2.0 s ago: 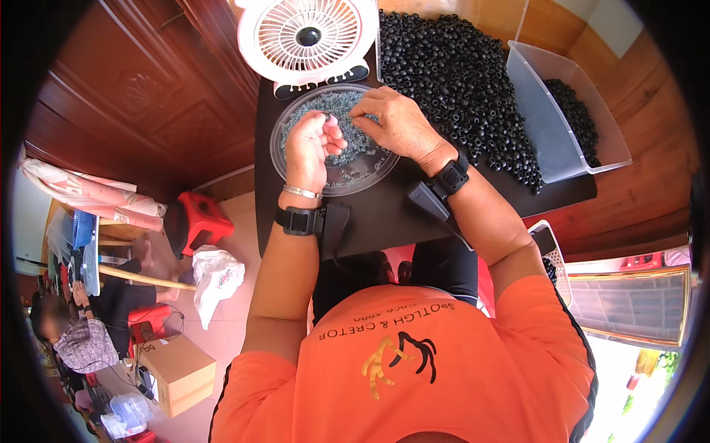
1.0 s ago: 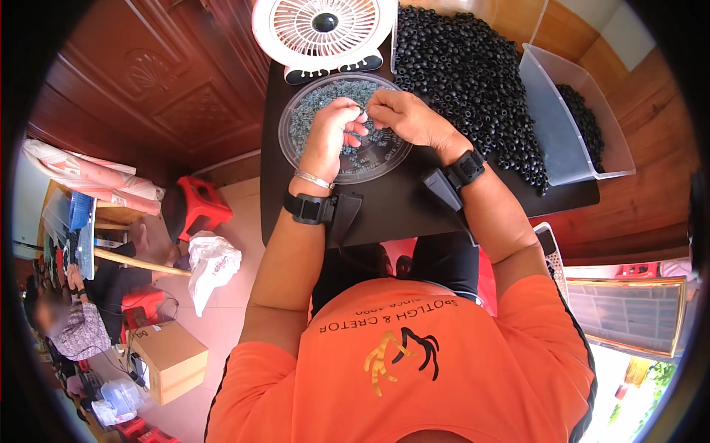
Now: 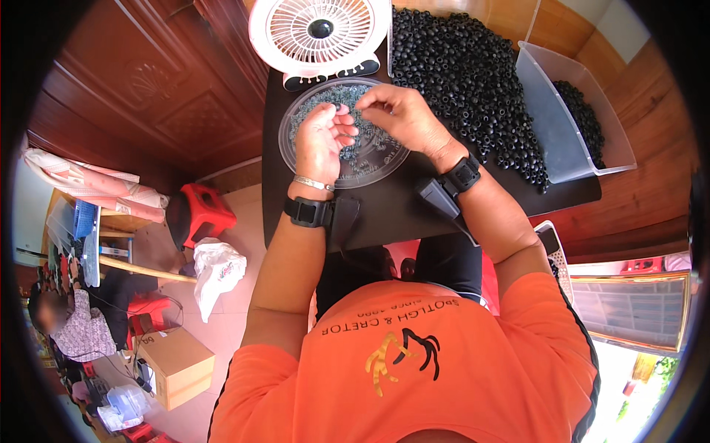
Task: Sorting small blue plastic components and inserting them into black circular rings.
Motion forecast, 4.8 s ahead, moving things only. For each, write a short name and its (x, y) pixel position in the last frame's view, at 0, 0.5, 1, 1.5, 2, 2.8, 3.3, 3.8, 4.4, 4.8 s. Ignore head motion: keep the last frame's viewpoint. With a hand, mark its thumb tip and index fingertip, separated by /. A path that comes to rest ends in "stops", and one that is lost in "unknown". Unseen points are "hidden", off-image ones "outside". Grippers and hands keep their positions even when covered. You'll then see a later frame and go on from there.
black plastic ring: (337, 107) (360, 110) (358, 108) (357, 111) (350, 112) (357, 112) (364, 112) stops
left hand: (332, 105)/(343, 108) (352, 110)/(367, 114) (346, 108)/(362, 112) (346, 110)/(358, 111) (343, 109)/(351, 115) (346, 109)/(359, 118) (353, 110)/(367, 119) stops
right hand: (366, 117)/(362, 111) (362, 102)/(356, 104) (369, 95)/(365, 100) (363, 117)/(365, 105) (428, 98)/(430, 95) (369, 110)/(365, 107) (374, 103)/(367, 98) (373, 101)/(364, 99) (371, 106)/(365, 103) (368, 112)/(367, 104)

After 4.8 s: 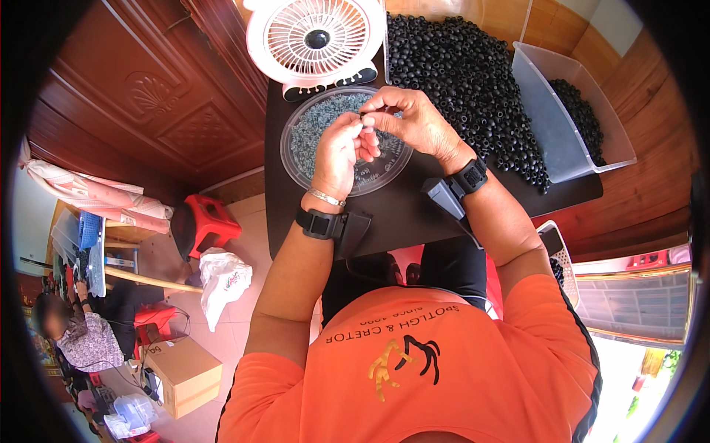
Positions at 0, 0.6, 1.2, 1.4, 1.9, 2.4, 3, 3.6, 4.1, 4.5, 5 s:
black plastic ring: (362, 120) (362, 118) (364, 121) (365, 122) (363, 121) (364, 119) (570, 65) hidden hidden hidden hidden
black plastic ring: (362, 115) (363, 114) (364, 117) (365, 118) (365, 120) (367, 117) (570, 65) hidden hidden hidden hidden
black plastic ring: hidden hidden hidden hidden hidden hidden hidden hidden (406, 106) (369, 125) (345, 119)
left hand: (356, 121)/(367, 128) (350, 120)/(363, 117) (352, 121)/(369, 122) (355, 122)/(371, 122) (352, 121)/(367, 122) (352, 119)/(366, 120) (348, 123)/(362, 129) (349, 122)/(362, 127) (351, 121)/(364, 128) (359, 124)/(373, 125) (337, 116)/(351, 123)
right hand: (366, 121)/(365, 113) (366, 128)/(366, 107) (369, 113)/(366, 114) (368, 114)/(369, 115) (367, 133)/(370, 113) (368, 125)/(373, 112) (557, 65)/(574, 65) (439, 111)/(440, 107) (415, 113)/(411, 105) (373, 132)/(371, 119) (369, 135)/(369, 122)

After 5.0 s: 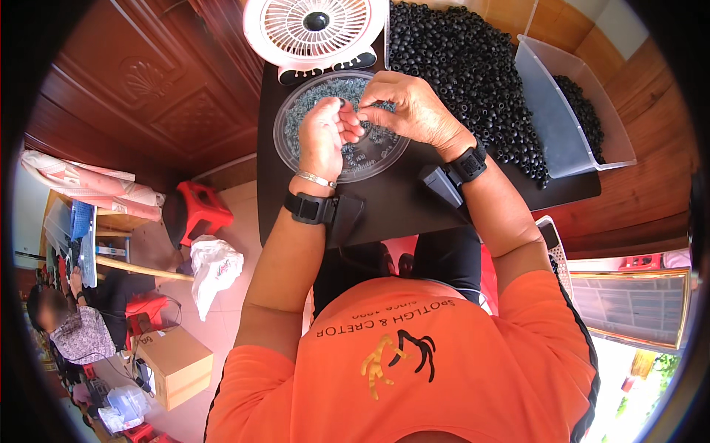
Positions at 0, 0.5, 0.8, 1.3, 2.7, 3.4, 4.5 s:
black plastic ring: (342, 103) (333, 100) (340, 103) (360, 110) (352, 105) (367, 108) (365, 109)
left hand: (334, 100)/(347, 108) (327, 99)/(339, 106) (333, 101)/(343, 106) (352, 106)/(364, 114) (341, 103)/(356, 113) (356, 104)/(366, 111) (358, 108)/(368, 119)
right hand: (366, 119)/(367, 106) (372, 133)/(370, 126) (368, 108)/(365, 104) (369, 111)/(367, 109) (369, 107)/(375, 116) (375, 102)/(380, 110) (379, 101)/(376, 94)

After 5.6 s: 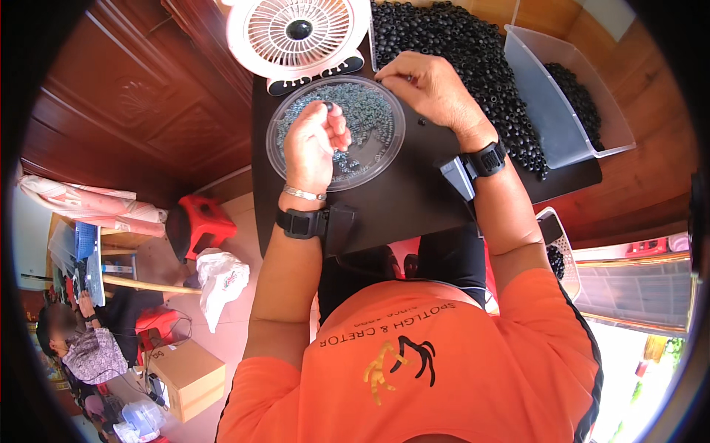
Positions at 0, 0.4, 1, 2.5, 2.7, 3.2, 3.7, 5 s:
black plastic ring: (328, 105) (329, 107) (354, 113) (348, 110) (346, 109) (347, 107) (346, 109) hidden
black plastic ring: hidden hidden (373, 87) (349, 107) (349, 108) (349, 106) (348, 108) hidden
left hand: (319, 105)/(332, 111) (319, 106)/(335, 110) (344, 114)/(360, 120) (336, 110)/(353, 110) (335, 109)/(353, 109) (337, 112)/(353, 108) (334, 112)/(351, 111) (340, 113)/(355, 119)
right hand: (389, 84)/(382, 78) (425, 112)/(427, 106) (379, 87)/(372, 83) (351, 117)/(350, 100) (348, 121)/(345, 104) (347, 124)/(341, 107) (346, 126)/(345, 105) (437, 89)/(435, 86)

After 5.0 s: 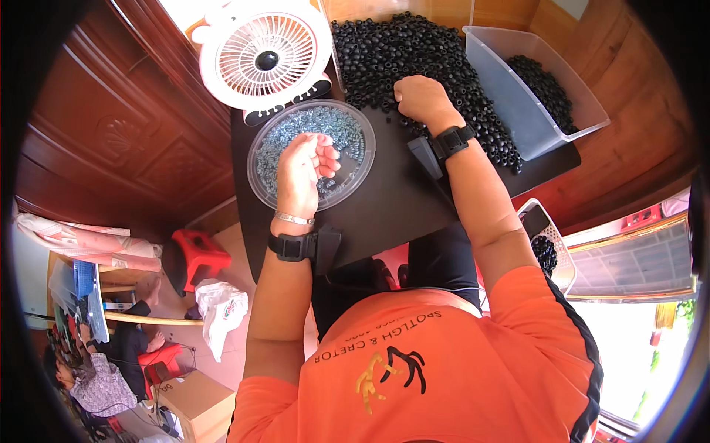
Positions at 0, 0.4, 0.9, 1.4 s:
black plastic ring: hidden (328, 116) (324, 135) (291, 134)
left hand: (310, 138)/(325, 141) (311, 137)/(330, 136) (312, 133)/(328, 136) (280, 134)/(292, 136)
right hand: (403, 101)/(401, 98) (331, 125)/(322, 110) (325, 145)/(323, 127) (336, 159)/(332, 154)

